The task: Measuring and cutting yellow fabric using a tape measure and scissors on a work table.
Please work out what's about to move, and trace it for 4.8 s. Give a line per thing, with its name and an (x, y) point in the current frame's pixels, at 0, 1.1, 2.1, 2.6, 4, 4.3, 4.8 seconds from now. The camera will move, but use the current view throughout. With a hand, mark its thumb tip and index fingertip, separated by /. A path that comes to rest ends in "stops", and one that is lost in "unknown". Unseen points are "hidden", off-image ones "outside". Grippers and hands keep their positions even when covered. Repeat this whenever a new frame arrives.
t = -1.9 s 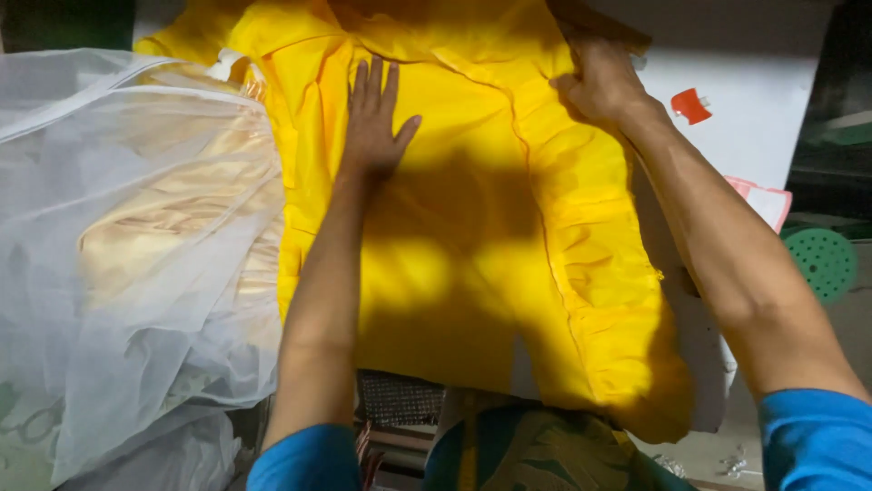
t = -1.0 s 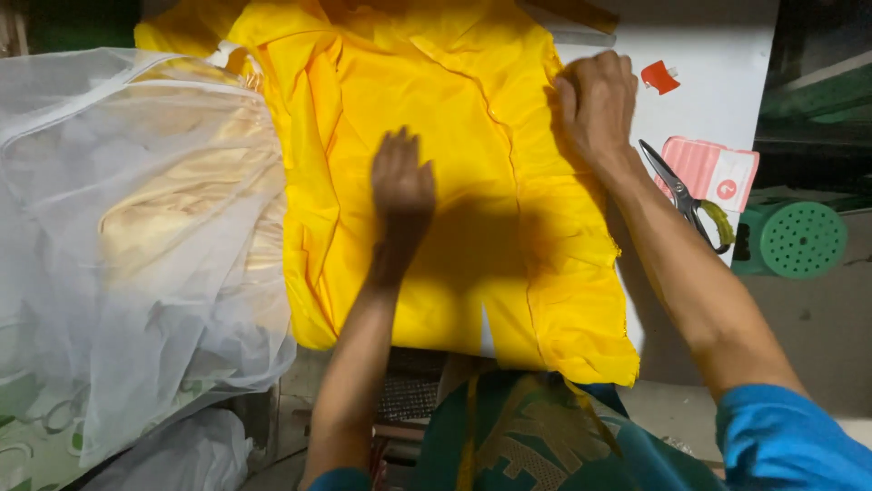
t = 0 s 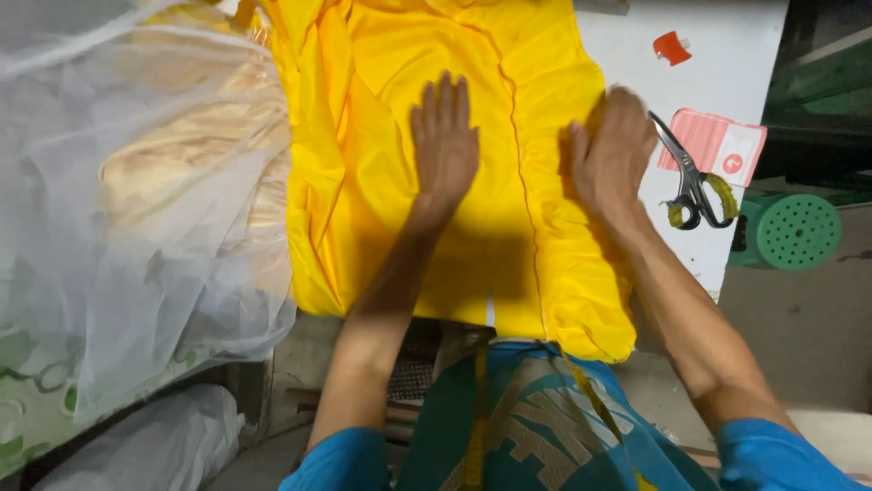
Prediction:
yellow ruffled fabric: (456, 164) (452, 178) (449, 186) stops
yellow tape measure: (594, 400) (594, 400) (571, 420) (581, 365) (541, 229) (529, 180) (532, 191)
orange tailor's chalk: (670, 48) (670, 48) hidden hidden (571, 235) (568, 177) (562, 186)
left hand: (476, 130)/(463, 79) (482, 163)/(464, 121) (536, 288)/(536, 250) (522, 369)/(522, 367) (521, 234)/(524, 232) (466, 174)/(461, 156) (539, 203)/(536, 183)
right hand: (572, 130)/(588, 115) (593, 110)/(608, 102) (555, 409)/(568, 402) (619, 387)/(617, 383) (556, 250)/(551, 242) (557, 195)/(561, 190) (550, 204)/(549, 195)

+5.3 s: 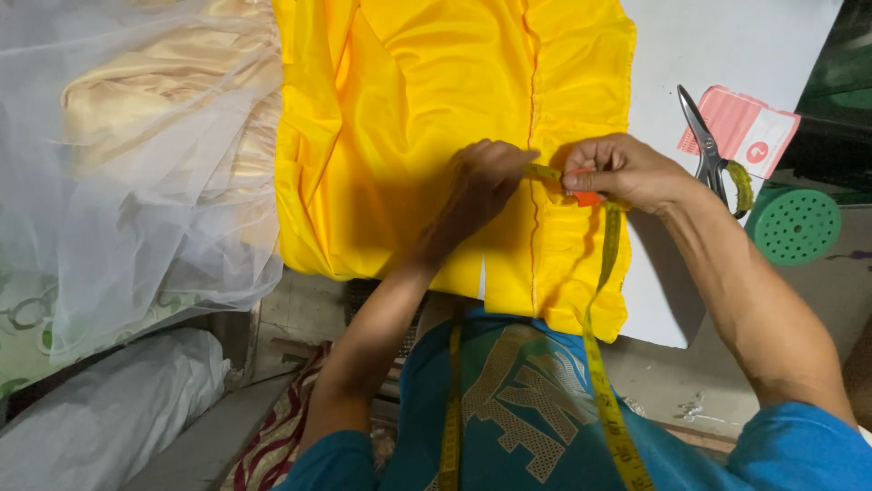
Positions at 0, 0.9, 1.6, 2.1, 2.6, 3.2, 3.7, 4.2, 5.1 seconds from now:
yellow tape measure: (545, 173) (523, 133) (513, 133) (567, 215) (562, 222) (502, 132) (529, 71) outside outside
orange tailor's chalk: (587, 198) (566, 130) (566, 119) (473, 107) hidden hidden hidden hidden hidden
left hand: (527, 171)/(539, 158) (492, 129)/(491, 112) (497, 169)/(498, 141) (496, 173)/(493, 143) (495, 174)/(492, 158) (498, 174)/(496, 142) (481, 100)/(471, 68) (445, 84)/(418, 45) (515, 14)/(507, 59)
right hand: (561, 182)/(561, 183) (554, 140)/(559, 139) (551, 122)/(555, 122) (471, 110)/(475, 108) (477, 117)/(471, 121) (533, 128)/(541, 115) (577, 75)/(564, 68) (565, 21)/(582, 34) (586, 31)/(584, 34)

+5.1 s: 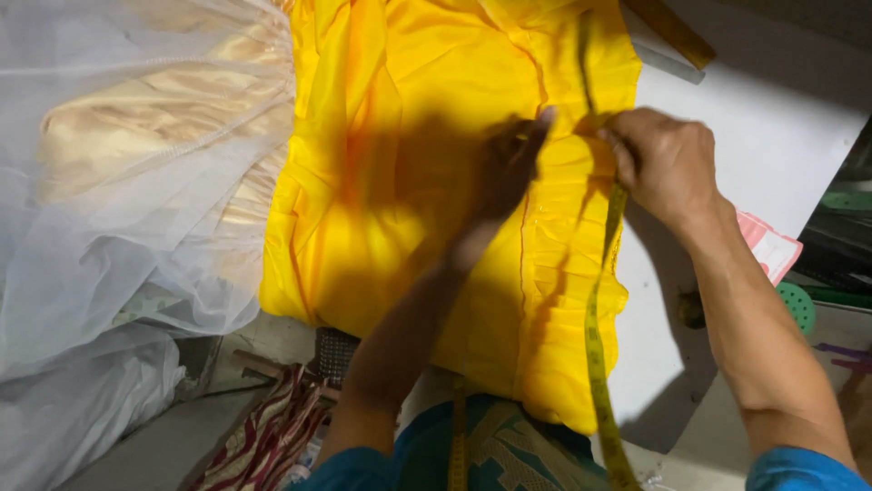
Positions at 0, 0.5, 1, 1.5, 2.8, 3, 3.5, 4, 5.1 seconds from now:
yellow tape measure: (587, 75) (583, 158) (564, 96) (532, 89) (491, 80) (475, 83) (490, 153) (476, 150) outside
orange tailor's chalk: hidden hidden hidden hidden hidden hidden (489, 104) (486, 106) (670, 120)
left hand: (543, 113)/(528, 151) (566, 141)/(570, 127) (538, 104)/(529, 115) (502, 104)/(500, 103) (490, 124)/(487, 112) (509, 151)/(487, 105) (502, 149)/(485, 115) (497, 146)/(484, 116) (676, 435)/(722, 392)
right hand: (611, 138)/(609, 141) (584, 160)/(586, 165) (578, 108)/(582, 117) (556, 102)/(565, 110) (535, 76)/(577, 83) (550, 76)/(572, 75) (472, 85)/(470, 80) (470, 87)/(470, 80) (704, 133)/(712, 105)

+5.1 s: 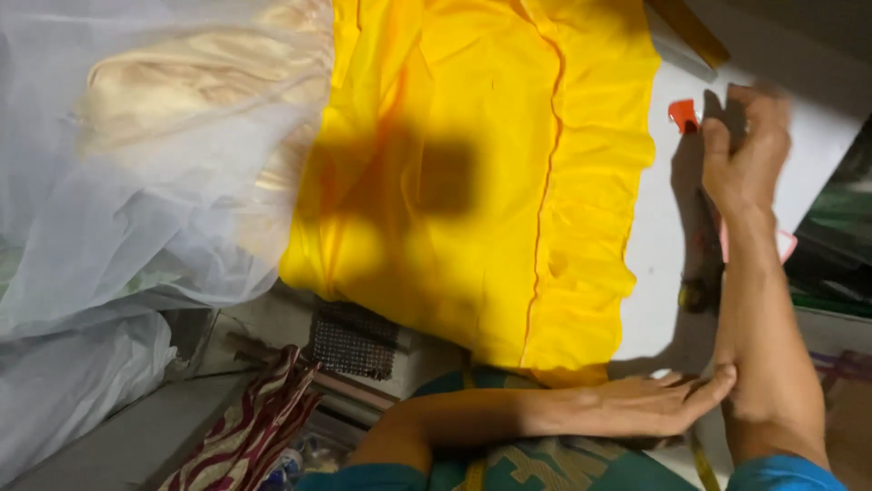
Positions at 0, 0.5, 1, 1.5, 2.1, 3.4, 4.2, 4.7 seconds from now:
yellow ruffled fabric: (477, 177) (477, 177) (476, 213) (477, 212) (473, 215) (479, 203) (478, 195) (479, 186)
black-handled scissors: (695, 289) (711, 261) (712, 264) (698, 308) (488, 378) (483, 309) (484, 265) (492, 226)
left hand: (684, 407)/(728, 369) (483, 316)/(466, 280) (453, 294)/(456, 296) (461, 288)/(458, 295) (470, 303)/(462, 290) (463, 311)/(463, 289) (458, 307)/(462, 291) (453, 306)/(462, 291)
right hand: (721, 128)/(730, 102) (692, 289)/(708, 279) (700, 300)/(719, 286) (680, 338)/(699, 317) (491, 394)/(477, 381) (474, 323)/(470, 304) (474, 281)/(473, 265) (481, 237)/(479, 229)

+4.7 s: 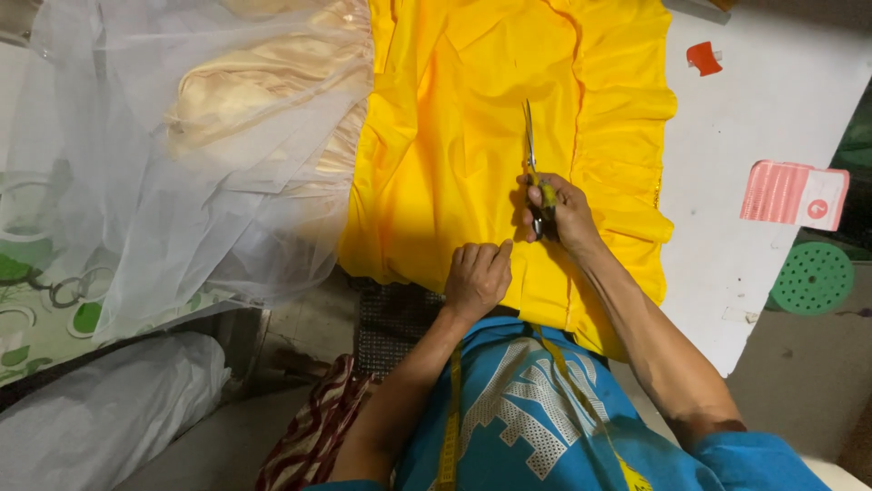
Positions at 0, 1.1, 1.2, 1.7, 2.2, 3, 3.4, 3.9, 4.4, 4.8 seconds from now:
yellow ruffled fabric: (511, 157) (505, 155) (508, 160) (527, 157) (521, 178) (503, 180) stops
black-handled scissors: (534, 175) (529, 122) (539, 141) (735, 176) (726, 184) stops
left hand: (504, 260)/(511, 244) (514, 262)/(510, 243) (504, 255)/(505, 244) (381, 221)/(378, 211) (438, 230)/(452, 232) (503, 256)/(514, 248) (481, 260)/(491, 252) (478, 261)/(485, 248) (478, 284)/(490, 265) (469, 342)/(479, 314)
right hand: (525, 187)/(520, 185) (520, 139)/(520, 139) (537, 161)/(538, 154) (726, 217)/(739, 208) (610, 238)/(614, 209) (615, 239)/(619, 212) (631, 232)/(628, 212) (575, 266)/(604, 217) (581, 282)/(611, 227) (588, 338)/(600, 300)

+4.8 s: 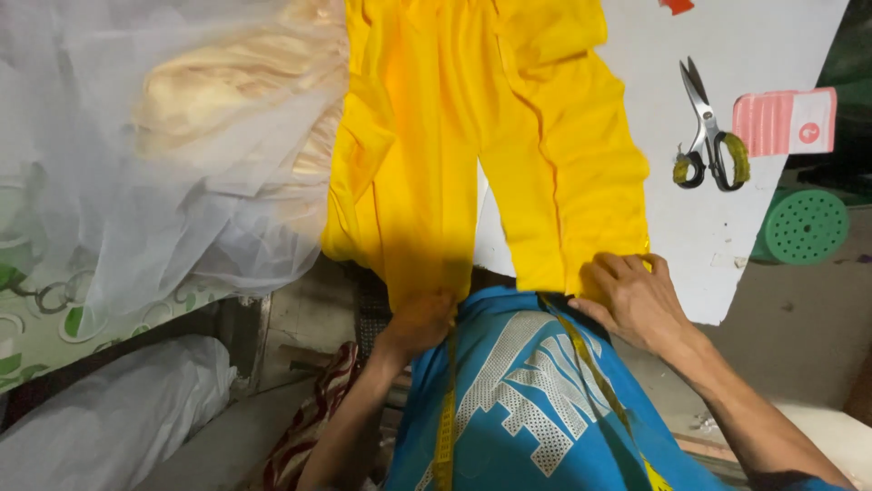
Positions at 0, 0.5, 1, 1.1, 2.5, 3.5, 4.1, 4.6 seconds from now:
yellow ruffled fabric: (484, 150) (478, 152) (483, 140) (483, 138) (486, 123) stops
yellow tape measure: (595, 375) (595, 375) (595, 375) (624, 387) (561, 106) (547, 69) (536, 79) (533, 75)
left hand: (454, 312)/(463, 283) (480, 130)/(459, 85) (516, 68)/(504, 30) (529, 63)/(518, 21) (530, 113)/(531, 115) (499, 98)/(502, 93) (499, 108)/(506, 83) (488, 102)/(500, 77)
right hand: (573, 296)/(583, 258) (545, 140)/(583, 89) (580, 288)/(593, 301) (576, 346)/(613, 363) (598, 112)/(602, 121) (590, 74)/(595, 87) (571, 85)/(577, 87) (572, 89)/(575, 89)

